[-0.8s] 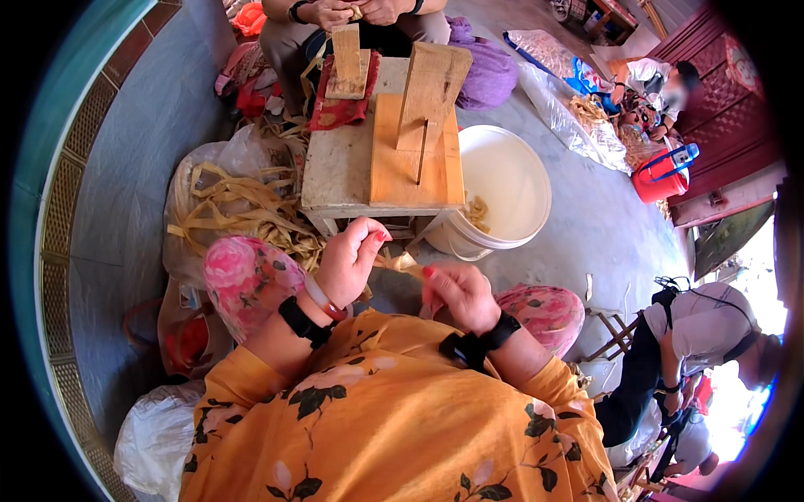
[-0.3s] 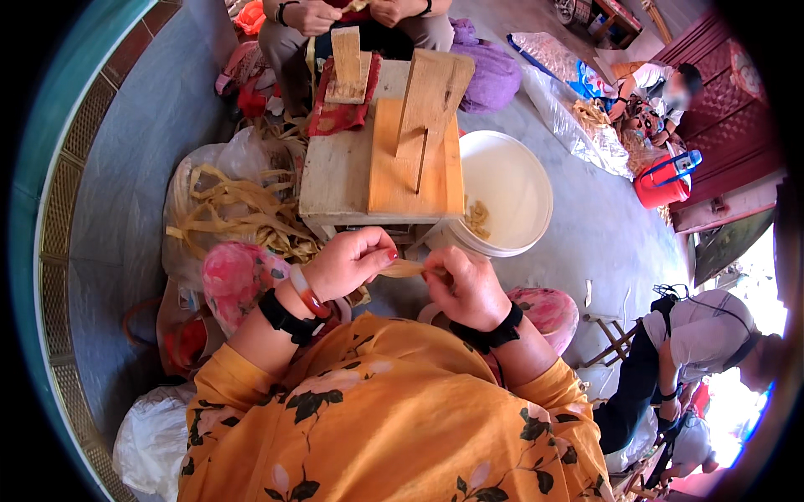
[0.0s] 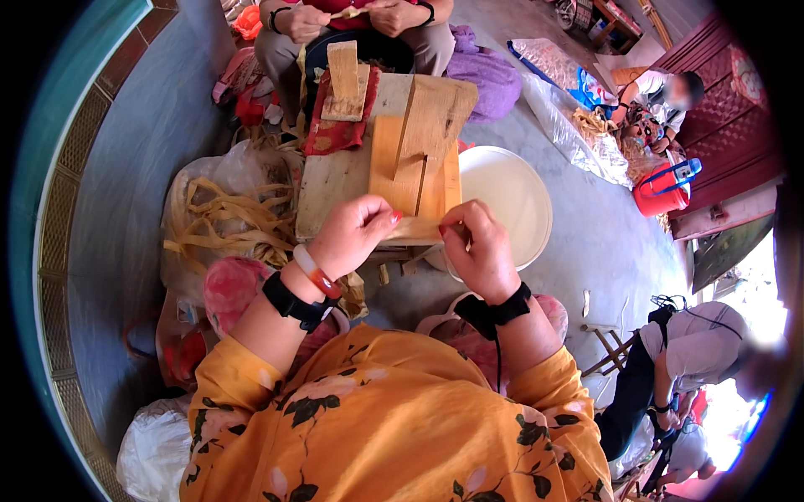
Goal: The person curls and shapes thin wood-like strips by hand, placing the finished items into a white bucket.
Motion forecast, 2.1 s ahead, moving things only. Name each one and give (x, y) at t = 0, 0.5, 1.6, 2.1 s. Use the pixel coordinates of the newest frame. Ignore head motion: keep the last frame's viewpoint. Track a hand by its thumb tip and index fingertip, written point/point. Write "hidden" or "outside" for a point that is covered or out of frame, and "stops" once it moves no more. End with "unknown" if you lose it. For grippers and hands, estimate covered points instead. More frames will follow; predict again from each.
thin tan wood-like strip: (418, 227) (413, 279) (407, 302) (413, 342)
left hand: (394, 217)/(388, 224) (407, 271)/(403, 272) (379, 309)/(382, 309) (409, 329)/(415, 323)
right hand: (451, 233)/(449, 224) (428, 282)/(429, 268) (440, 314)/(433, 305) (423, 319)/(420, 315)

